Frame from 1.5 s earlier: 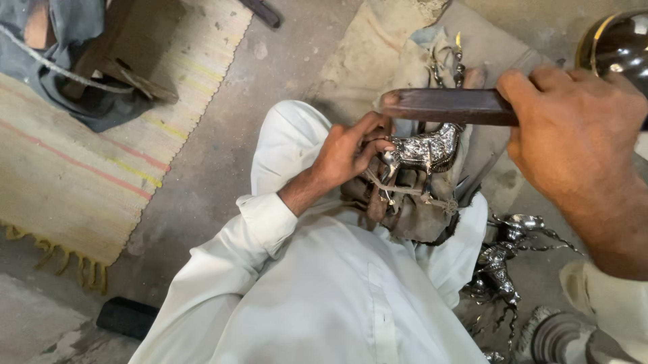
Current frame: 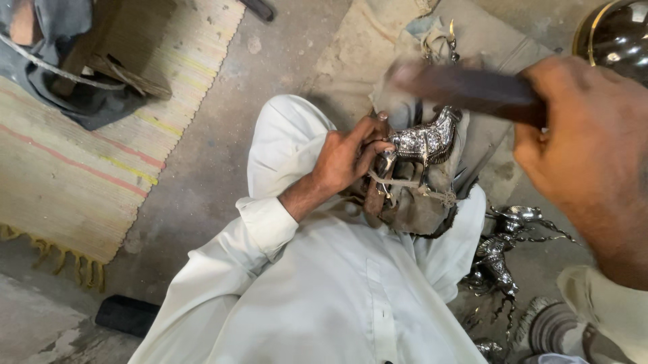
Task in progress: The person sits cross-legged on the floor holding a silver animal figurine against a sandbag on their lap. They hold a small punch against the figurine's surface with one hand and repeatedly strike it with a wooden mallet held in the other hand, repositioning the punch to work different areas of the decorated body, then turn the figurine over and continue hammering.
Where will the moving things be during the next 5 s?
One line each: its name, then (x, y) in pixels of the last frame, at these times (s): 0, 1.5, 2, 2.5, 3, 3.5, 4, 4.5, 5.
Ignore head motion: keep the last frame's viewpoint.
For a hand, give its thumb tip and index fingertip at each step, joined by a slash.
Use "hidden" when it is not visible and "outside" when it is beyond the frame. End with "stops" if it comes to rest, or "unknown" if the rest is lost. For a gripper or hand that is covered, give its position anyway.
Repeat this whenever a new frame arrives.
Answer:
dark wooden mallet: (496, 95) (488, 119) (497, 112) (505, 124) (481, 138) (486, 84) (493, 72) (489, 73) (507, 35)
small wooden-handled punch: (382, 125) (390, 135) (401, 134) (393, 128) (383, 88) (395, 91) (395, 98) (393, 99) (391, 104)
left hand: (386, 146)/(382, 118) (395, 151)/(390, 132) (395, 152)/(398, 133) (391, 145)/(391, 127) (391, 114)/(395, 90) (399, 116)/(408, 95) (395, 124)/(402, 103) (394, 127)/(395, 107) (390, 131)/(387, 110)
right hand: (524, 129)/(532, 104) (539, 143)/(534, 119) (539, 138)/(534, 104) (535, 145)/(530, 113) (471, 171)/(485, 159) (482, 118)/(503, 101) (519, 88)/(508, 55) (512, 98)/(505, 64) (511, 71)/(528, 45)

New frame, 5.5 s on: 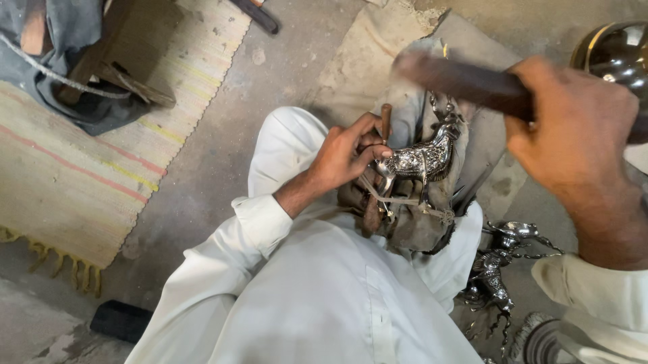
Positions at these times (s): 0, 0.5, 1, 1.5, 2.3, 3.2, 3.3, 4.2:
dark wooden mallet: (496, 91) (487, 115) (482, 128) (481, 134) (527, 212) hidden hidden hidden
small wooden-handled punch: (386, 125) (384, 135) (382, 143) (385, 150) (321, 120) (361, 147) (361, 147) (386, 175)
silver antelope figurine: (417, 160) (417, 160) (417, 160) (417, 160) (417, 160) (411, 161) (410, 161) (416, 173)
thin beige cloth strap: (395, 200) (395, 200) (395, 200) (395, 200) (395, 200) (398, 200) (397, 199) (410, 205)
left hand: (383, 148)/(384, 127) (385, 154)/(381, 131) (389, 160)/(383, 137) (393, 167)/(385, 148) (330, 142)/(328, 131) (389, 166)/(377, 150) (389, 165)/(374, 151) (395, 199)/(384, 168)
right hand: (513, 109)/(518, 81) (510, 125)/(514, 106) (515, 140)/(518, 116) (525, 152)/(521, 133) (500, 210)/(504, 217) (405, 201)/(422, 195) (407, 202)/(418, 202) (422, 206)/(427, 184)

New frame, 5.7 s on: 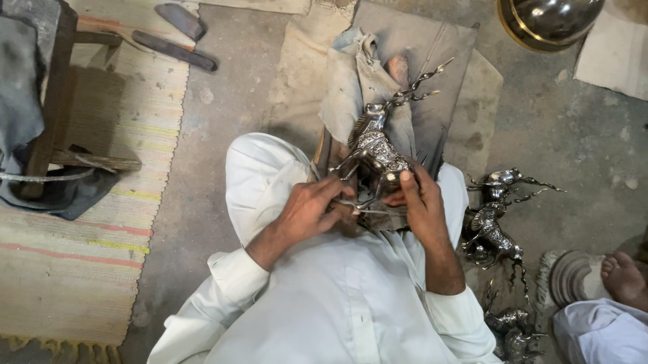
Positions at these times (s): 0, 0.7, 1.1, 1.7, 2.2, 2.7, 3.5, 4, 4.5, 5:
dark wooden mallet: hidden hidden hidden hidden hidden hidden (529, 174) (515, 161) (527, 160) (548, 161)
small wooden-handled punch: hidden hidden hidden hidden hidden (363, 122) (431, 146) (433, 154) (434, 158) (435, 163)
thin beige cloth strap: (371, 209) (368, 187) (365, 172) (366, 170) (322, 164) stops
left hand: (348, 212)/(347, 194) (327, 165)/(322, 163) (335, 166)/(324, 164) (326, 164)/(325, 154) (320, 159)/(327, 146) (375, 158)/(374, 137) (420, 169)/(423, 138) (419, 173)/(423, 145) (419, 176)/(420, 156) (421, 179)/(420, 161)
right hand: (404, 171)/(396, 157) (393, 207)/(402, 204) (402, 182)/(413, 186) (399, 192)/(409, 184) (459, 197)/(463, 193) (423, 258)/(428, 246) (495, 196)/(505, 184) (524, 181)/(535, 162) (527, 173)/(548, 165) (531, 174)/(551, 170)

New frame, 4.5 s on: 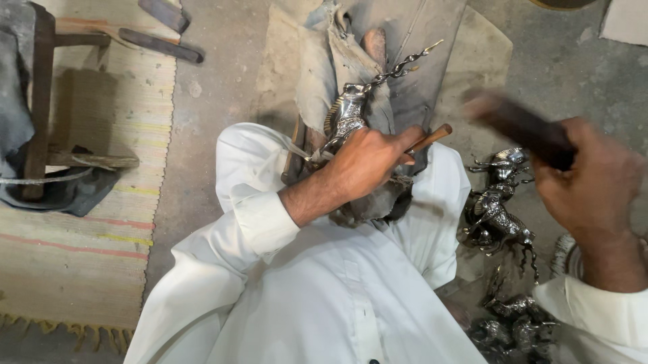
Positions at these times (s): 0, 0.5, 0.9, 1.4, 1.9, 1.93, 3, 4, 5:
dark wooden mallet: (535, 136) (557, 137) (524, 146) (546, 144) (577, 136) (567, 146) (542, 145) (515, 146) (536, 110)
small wooden-handled punch: (427, 141) (428, 146) (424, 146) (424, 149) (422, 149) (422, 148) (418, 146) (412, 149) (401, 144)
left hand: (412, 160)/(412, 139) (413, 163)/(411, 144) (407, 163)/(412, 143) (399, 166)/(410, 147) (404, 169)/(409, 145) (405, 167)/(409, 145) (404, 163)/(409, 141) (386, 165)/(401, 149) (389, 163)/(389, 144)
right hand: (534, 151)/(558, 141) (537, 153)/(560, 147) (540, 157)/(555, 151) (542, 157)/(566, 145) (544, 155)/(562, 146) (545, 157)/(561, 147) (550, 164)/(569, 148) (554, 162)/(568, 154) (542, 145)/(546, 121)

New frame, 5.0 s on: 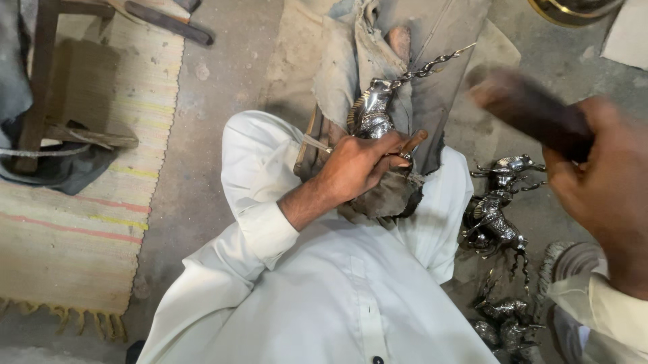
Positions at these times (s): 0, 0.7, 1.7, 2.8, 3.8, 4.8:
dark wooden mallet: (547, 121) (540, 96) (506, 103) (510, 143) (528, 141) (532, 144)
small wooden-handled punch: (411, 145) (403, 140) (395, 141) (355, 111) (432, 132) (440, 140)
left hand: (398, 162)/(400, 144) (400, 158)/(396, 140) (394, 164)/(390, 142) (371, 139)/(367, 119) (420, 153)/(420, 131) (423, 161)/(428, 136)
right hand: (549, 155)/(555, 133) (535, 136)/(540, 110) (533, 122)/(542, 97) (494, 173)/(512, 154) (526, 155)/(543, 136) (552, 161)/(568, 148)

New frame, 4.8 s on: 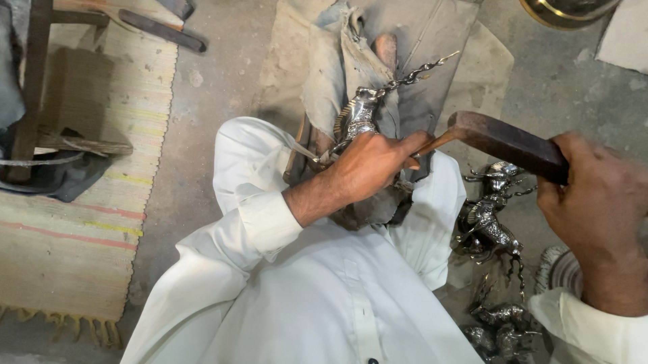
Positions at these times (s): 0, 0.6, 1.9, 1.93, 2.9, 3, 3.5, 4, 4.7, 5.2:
dark wooden mallet: (524, 150) (540, 151) (570, 143) (567, 149) (559, 146) (516, 158) (524, 155) (527, 151) (540, 147) (540, 153)
small wooden-handled punch: (431, 146) (432, 146) (421, 146) (421, 148) (413, 153) (414, 156) (383, 115) (413, 137) (422, 146) (422, 148)
left hand: (415, 167)/(420, 141) (412, 167)/(423, 142) (403, 167)/(414, 144) (403, 167)/(414, 145) (396, 172)/(409, 147) (399, 172)/(408, 149) (385, 148)/(386, 123) (401, 161)/(405, 141) (402, 169)/(412, 147) (403, 170)/(414, 148)
right hand: (544, 166)/(561, 153) (546, 170)/(571, 160) (546, 167)/(571, 159) (546, 170)/(567, 159) (545, 165)/(556, 158) (547, 163)/(555, 159) (516, 179)/(538, 165) (520, 166)/(543, 154) (546, 167)/(566, 155) (547, 174)/(561, 170)

